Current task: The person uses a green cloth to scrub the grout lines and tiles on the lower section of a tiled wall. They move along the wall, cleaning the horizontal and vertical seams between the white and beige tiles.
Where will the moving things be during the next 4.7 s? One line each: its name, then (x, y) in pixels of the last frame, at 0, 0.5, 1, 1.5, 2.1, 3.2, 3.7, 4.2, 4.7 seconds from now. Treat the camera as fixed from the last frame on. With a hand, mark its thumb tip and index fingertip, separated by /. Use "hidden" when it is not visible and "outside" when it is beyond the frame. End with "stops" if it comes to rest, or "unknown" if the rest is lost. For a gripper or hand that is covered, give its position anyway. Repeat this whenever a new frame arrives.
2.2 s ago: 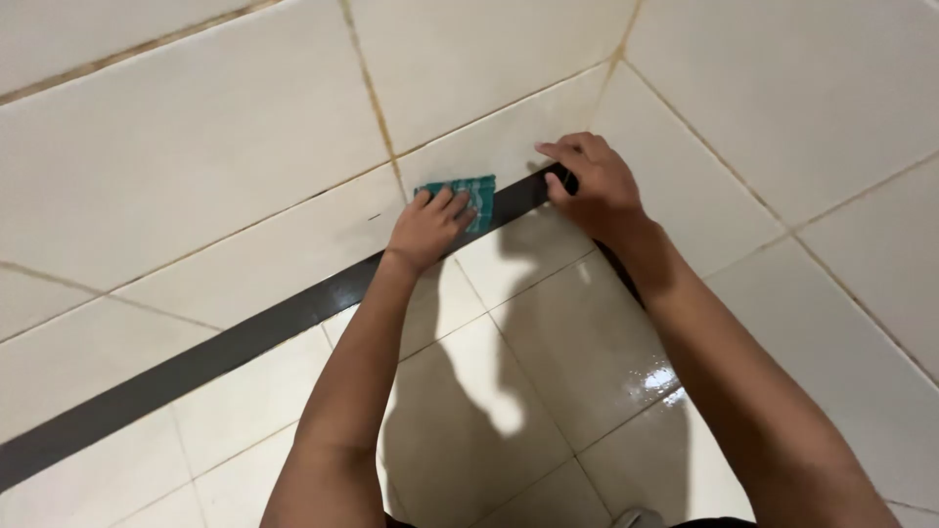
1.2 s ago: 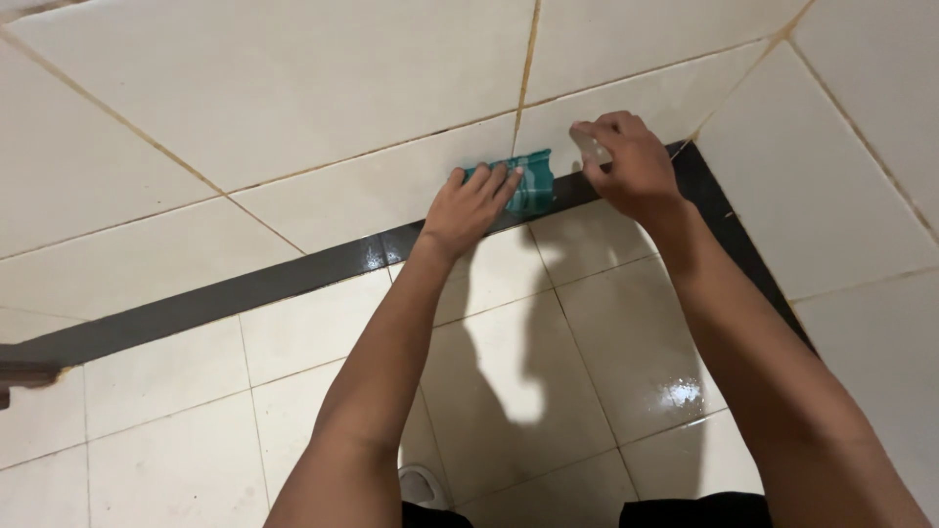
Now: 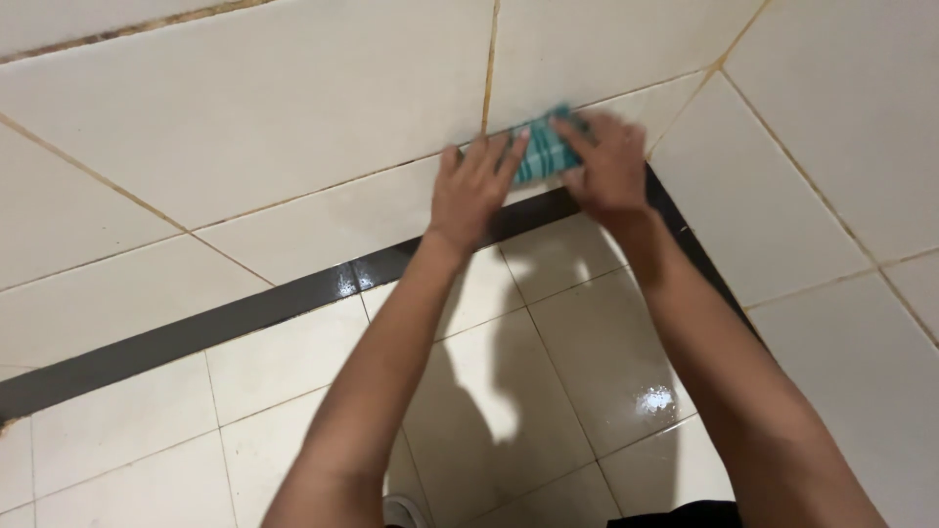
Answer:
green plaid cloth: (537, 151) (532, 156) (539, 160) (532, 159) (499, 171) (503, 149) (510, 159) (503, 180) (459, 204)
left hand: (501, 190)/(522, 137) (492, 180)/(517, 140) (501, 183)/(528, 147) (486, 188)/(517, 146) (465, 192)/(485, 153) (506, 172)/(527, 151) (513, 183)/(528, 167) (494, 206)/(517, 183) (449, 229)/(476, 203)
right hand: (571, 174)/(555, 123) (568, 174)/(544, 136) (575, 175)/(553, 140) (565, 181)/(543, 141) (531, 189)/(506, 152) (661, 132)/(701, 61) (613, 167)/(627, 108) (595, 186)/(595, 134) (571, 187)/(568, 142)

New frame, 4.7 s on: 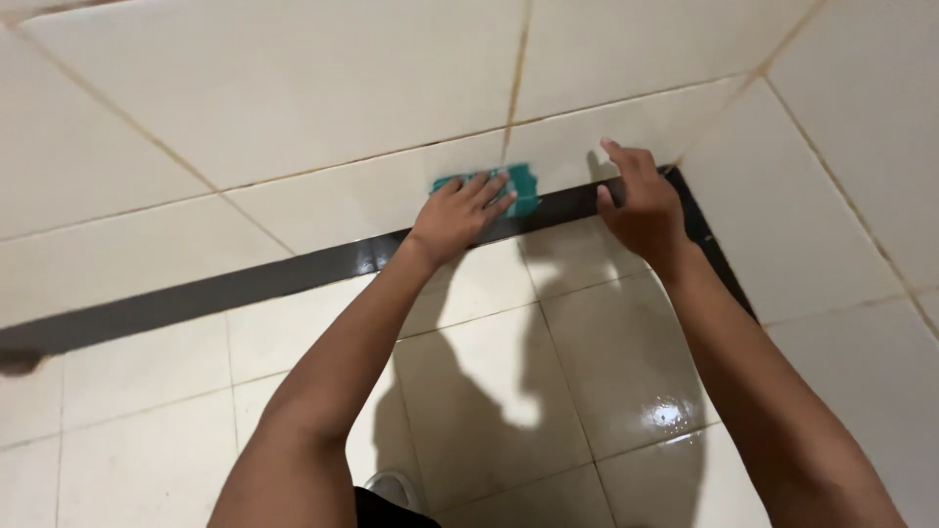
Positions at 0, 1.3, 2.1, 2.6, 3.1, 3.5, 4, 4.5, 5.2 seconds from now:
green plaid cloth: (490, 191) (499, 160) (531, 170) (564, 166) (488, 214) (475, 217) (445, 192) (429, 203) (508, 174)
left hand: (476, 214)/(507, 192) (485, 185)/(518, 158) (527, 194)/(559, 169) (562, 188)/(585, 164) (487, 233)/(506, 216) (462, 241)/(480, 217) (409, 211)/(428, 177) (392, 221)/(410, 185) (474, 195)/(491, 154)
right hand: (602, 190)/(605, 143) (540, 196)/(529, 155) (634, 212)/(631, 175) (644, 245)/(633, 210) (592, 233)/(583, 201) (517, 245)/(499, 205) (474, 216)/(457, 178) (457, 221)/(444, 187) (531, 198)/(512, 158)

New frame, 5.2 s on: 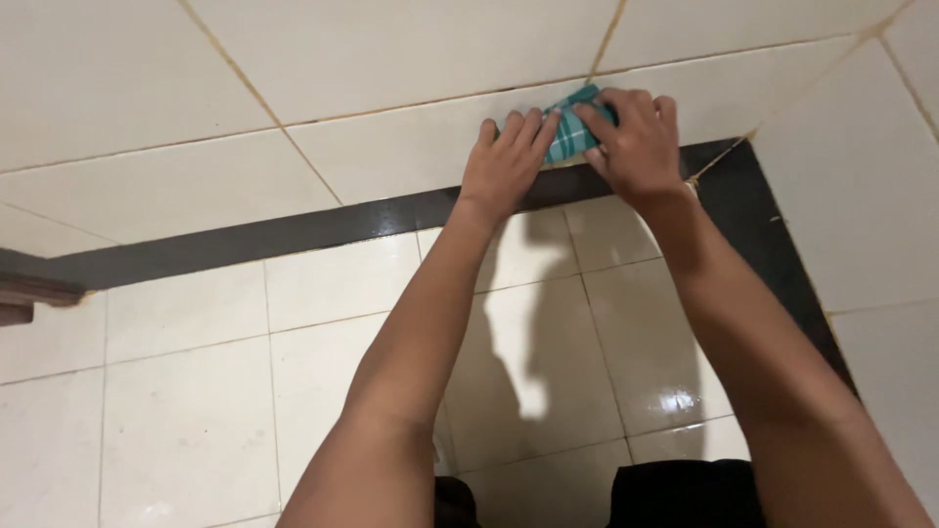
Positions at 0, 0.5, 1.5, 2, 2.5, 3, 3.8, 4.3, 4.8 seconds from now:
green plaid cloth: (569, 128) (597, 169) (625, 217) (582, 185) (623, 154) (784, 184) (784, 223) (808, 236) (784, 267)
left hand: (529, 150)/(553, 106) (559, 167)/(567, 151) (606, 195)/(622, 180) (566, 165)/(574, 155) (608, 133)/(623, 118) (775, 170)/(791, 156) (774, 196)/(796, 187) (795, 210)/(827, 201) (763, 230)/(809, 222)
right hand: (590, 153)/(577, 109) (617, 188)/(618, 157) (643, 231)/(650, 202) (597, 199)/(597, 153) (624, 175)/(640, 127) (773, 208)/(814, 166) (771, 245)/(818, 211) (806, 269)/(844, 223) (811, 311)/(803, 286)

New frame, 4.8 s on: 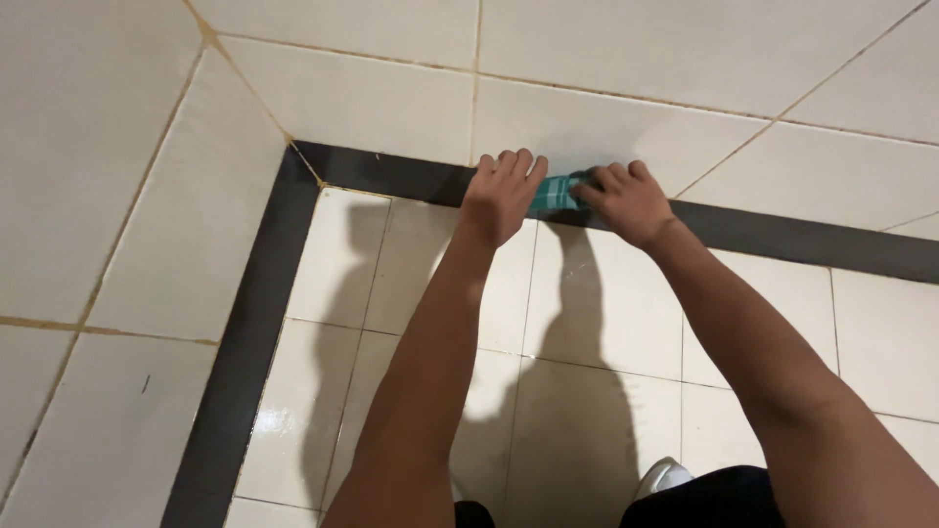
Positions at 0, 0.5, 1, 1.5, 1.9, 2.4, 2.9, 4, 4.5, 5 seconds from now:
green plaid cloth: (555, 194) (533, 154) (566, 133) (641, 123) (617, 155) (586, 160) (552, 179) (574, 180) (640, 86) (685, 25)
left hand: (516, 187)/(535, 157) (494, 168)/(517, 127) (535, 171)/(544, 111) (596, 165)/(613, 109) (583, 188)/(601, 137) (563, 190)/(577, 141) (530, 187)/(543, 132) (548, 177)/(565, 129) (605, 124)/(628, 76) (611, 39)/outside
right hand: (599, 200)/(577, 189) (550, 172)/(535, 144) (604, 148)/(589, 127) (673, 135)/(660, 113) (634, 177)/(624, 158) (604, 181)/(598, 161) (577, 192)/(565, 178) (606, 191)/(594, 179) (670, 93)/(651, 82) (688, 90)/(717, 25)

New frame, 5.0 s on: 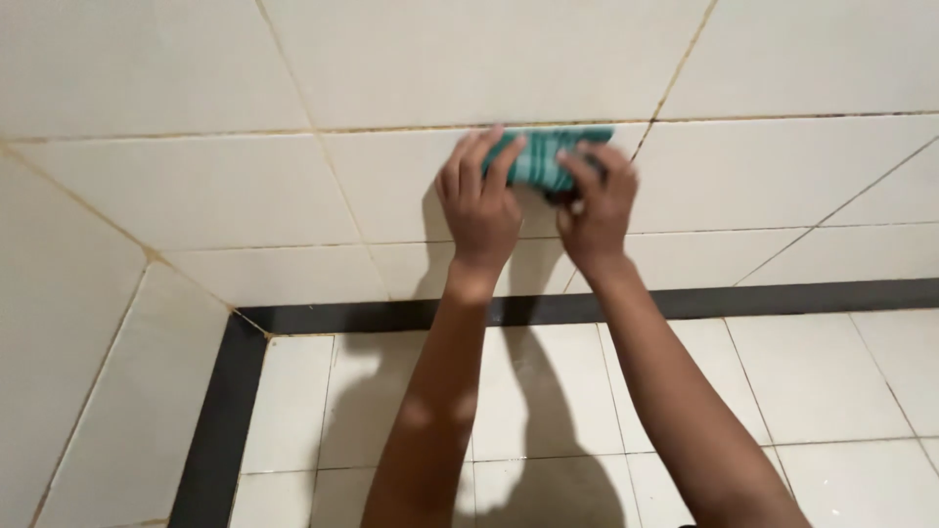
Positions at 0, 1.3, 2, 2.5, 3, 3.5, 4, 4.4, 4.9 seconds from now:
green plaid cloth: (543, 158) (422, 186) (433, 207) (516, 164) (539, 154) (570, 200) (553, 163) (489, 145) (401, 206)
left hand: (493, 174)/(520, 139) (370, 212)/(380, 177) (393, 223)/(405, 196) (464, 182)/(487, 152) (497, 182)/(518, 150) (534, 205)/(549, 190) (506, 186)/(528, 151) (439, 171)/(456, 133) (366, 227)/(372, 195)
right hand: (563, 196)/(564, 156) (476, 214)/(439, 177) (489, 225)/(454, 203) (572, 191)/(538, 161) (602, 174)/(564, 146) (610, 212)/(590, 194) (602, 186)/(573, 158) (539, 161)/(521, 139) (448, 219)/(423, 204)

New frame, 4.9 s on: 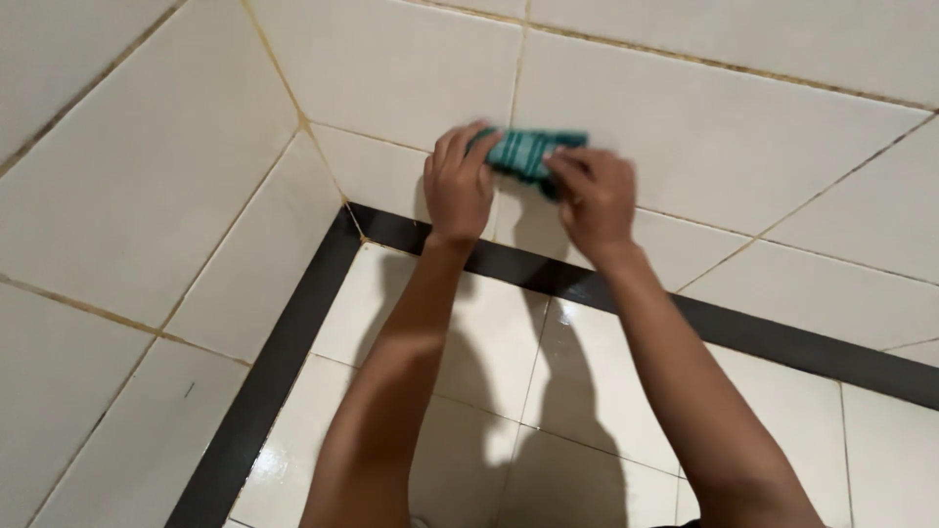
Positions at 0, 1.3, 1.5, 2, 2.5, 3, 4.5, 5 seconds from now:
green plaid cloth: (524, 155) (640, 160) (691, 84) (682, 193) (695, 161) (718, 148) outside outside
left hand: (482, 169)/(497, 137) (593, 150)/(619, 132) (616, 106)/(659, 70) (636, 189)/(661, 179) (638, 169)/(675, 139) (656, 160)/(691, 131) outside outside
right hand: (568, 179)/(549, 158) (678, 179)/(667, 160) (745, 116)/(734, 84) (715, 216)/(704, 196) (727, 200)/(721, 164) (757, 189)/(746, 149) outside outside

